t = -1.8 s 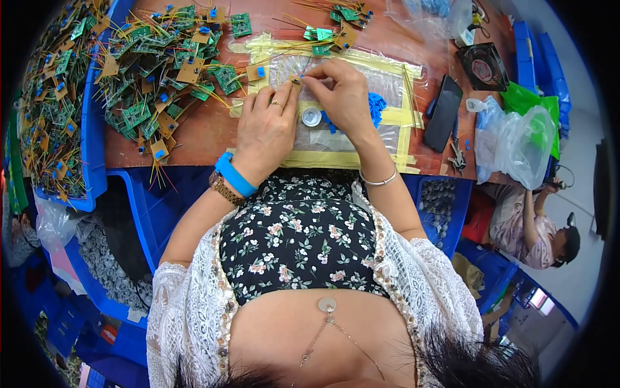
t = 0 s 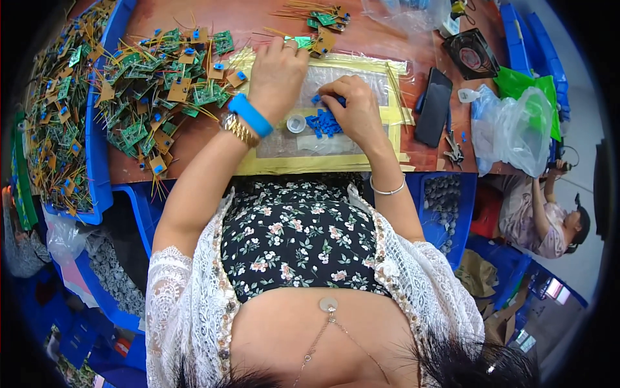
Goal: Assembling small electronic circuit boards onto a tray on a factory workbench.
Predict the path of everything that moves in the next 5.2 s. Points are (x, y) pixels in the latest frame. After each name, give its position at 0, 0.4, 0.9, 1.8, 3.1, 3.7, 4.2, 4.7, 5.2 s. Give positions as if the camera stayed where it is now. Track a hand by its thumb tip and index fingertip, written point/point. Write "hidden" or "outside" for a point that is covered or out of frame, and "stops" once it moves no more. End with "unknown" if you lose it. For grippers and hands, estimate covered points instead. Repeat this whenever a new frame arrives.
wired brown and green circuit board: (298, 43) (275, 40) (274, 60) (272, 90) (275, 90) (225, 70) hidden hidden hidden
wired brown and green circuit board: hidden hidden (301, 43) (301, 43) (301, 43) (301, 43) (311, 59) (302, 46) (276, 74)
small blue plastic cap: (316, 99) (309, 97) (308, 93) (276, 87) (278, 86) (223, 68) hidden hidden hidden
left hand: (299, 69)/(303, 52) (268, 39)/(280, 29) (274, 82)/(300, 65) (275, 124)/(281, 98) (276, 122)/(282, 97) (257, 85)/(260, 62) (302, 67)/(300, 55) (287, 53)/(298, 39) (271, 96)/(281, 79)
right hand: (327, 99)/(326, 91) (319, 99)/(320, 92) (313, 97)/(315, 91) (280, 88)/(286, 84) (282, 86)/(290, 83) (337, 24)/(327, 11) (342, 57)/(346, 43) (322, 92)/(323, 89) (330, 94)/(325, 85)

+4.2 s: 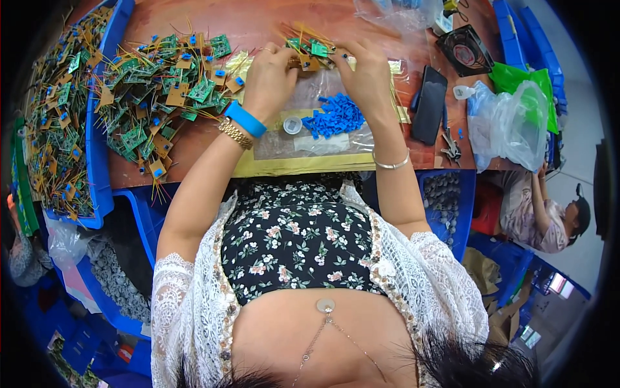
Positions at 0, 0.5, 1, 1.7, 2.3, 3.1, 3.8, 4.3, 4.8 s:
wired brown and green circuit board: (305, 61) (296, 49) (271, 77) (273, 98) (273, 100) (202, 51) hidden hidden hidden
wired brown and green circuit board: hidden hidden (283, 48) (283, 48) (283, 48) (283, 48) (288, 44) (276, 96) (272, 94)
small blue plastic cap: hidden hidden (306, 95) (276, 94) (252, 75) (206, 43) hidden hidden hidden
left hand: (298, 70)/(295, 58) (282, 56)/(292, 42) (267, 99)/(276, 82) (276, 127)/(281, 109) (280, 126)/(282, 107) (204, 80)/(205, 47) (285, 55)/(289, 39) (276, 109)/(273, 96) (275, 123)/(278, 110)
right hand: (336, 58)/(340, 45) (318, 94)/(318, 91) (325, 96)/(320, 87) (279, 92)/(285, 88) (281, 92)/(287, 90) (361, 86)/(364, 81) (339, 90)/(340, 84) (331, 91)/(333, 87) (315, 92)/(315, 90)

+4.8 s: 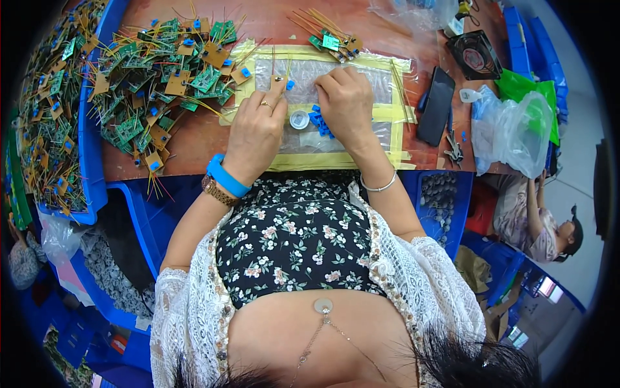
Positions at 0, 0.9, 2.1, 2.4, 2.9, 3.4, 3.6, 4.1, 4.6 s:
wired brown and green circuit board: (278, 85) (278, 87) (277, 89) (276, 89) (246, 53) hidden hidden hidden hidden
wired brown and green circuit board: (330, 42) (330, 42) (330, 42) (330, 42) (330, 42) (331, 44) (329, 44) (274, 64) (284, 112)
small blue plastic cap: (290, 85) (294, 84) hidden hidden (248, 47) hidden hidden hidden hidden
left hand: (279, 116)/(283, 103) (282, 120)/(284, 106) (285, 120)/(285, 105) (283, 118)/(284, 103) (229, 91)/(241, 69) (321, 45)/(330, 34) (324, 41)/(330, 35) (264, 51)/(277, 46) (286, 84)/(295, 64)
right hand: (321, 86)/(322, 83) (305, 88)/(307, 82) (283, 83)/(290, 80) (282, 85)/(290, 81) (340, 75)/(343, 69) (341, 81)/(340, 75) stops

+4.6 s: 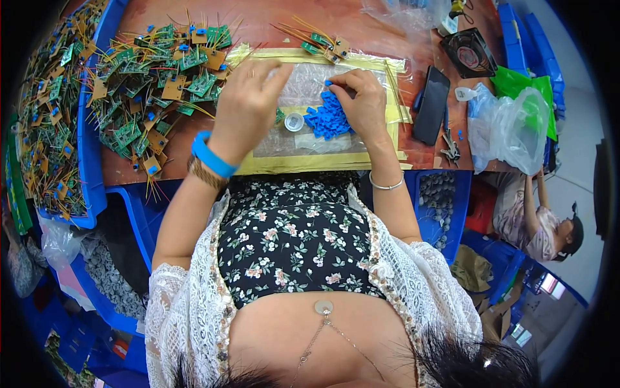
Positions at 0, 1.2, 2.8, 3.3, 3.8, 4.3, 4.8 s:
wired brown and green circuit board: (278, 115) (273, 92) hidden hidden hidden hidden hidden
wired brown and green circuit board: (330, 53) (330, 53) (281, 48) (280, 67) (278, 86) stops
small blue plastic cap: hidden hidden hidden (307, 91) (306, 89) (306, 87) (289, 84)
left hand: (280, 87)/(288, 67) (276, 125)/(278, 102) (278, 43)/(285, 37) (275, 74)/(293, 52) (272, 119)/(279, 96) (276, 120)/(285, 97) (277, 120)/(284, 96)
right hand: (335, 85)/(336, 80) (278, 87)/(284, 86) (322, 88)/(319, 82) (326, 88)/(324, 82) (310, 93)/(308, 89) (311, 87)/(311, 82) (293, 84)/(298, 81)

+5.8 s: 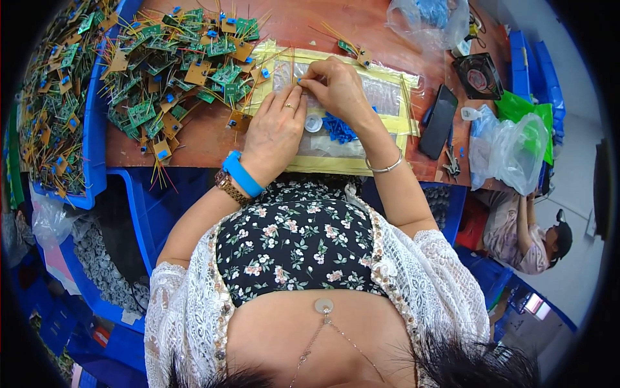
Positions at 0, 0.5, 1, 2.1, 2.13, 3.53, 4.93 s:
wired brown and green circuit board: (296, 83) (225, 49) hidden hidden hidden hidden hidden
wired brown and green circuit board: (363, 58) (363, 58) (360, 56) (301, 78) (301, 78) (287, 91) (290, 98)
small blue plastic cap: hidden hidden hidden (348, 95) (348, 95) hidden (288, 95)
left hand: (297, 119)/(301, 96) (228, 63)/(230, 30) (341, 52)/(344, 48) (300, 98)/(310, 75) (298, 97)/(308, 76) (300, 129)/(297, 101) (299, 139)/(303, 105)
right hand: (303, 82)/(309, 77) (372, 91)/(371, 85) (351, 98)/(351, 92) (352, 97)/(353, 91) (351, 97)/(353, 92) (302, 89)/(303, 84) (301, 87)/(302, 85)

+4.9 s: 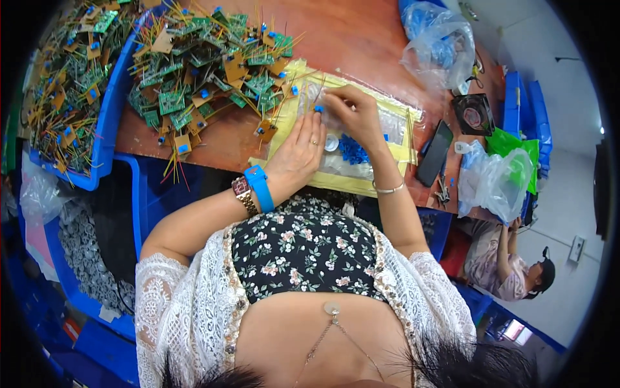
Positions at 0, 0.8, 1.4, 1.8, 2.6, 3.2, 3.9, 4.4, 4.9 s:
left hand: (313, 152)/(321, 121) (300, 144)/(310, 120) (305, 144)/(315, 121) unknown
right hand: (323, 105)/(324, 102) (526, 339)/(530, 340) (520, 347)/(534, 346) (501, 357)/(524, 347) (497, 355)/(521, 344) (498, 355)/(516, 351) (498, 352)/(515, 349) (514, 368)/(539, 356) unknown

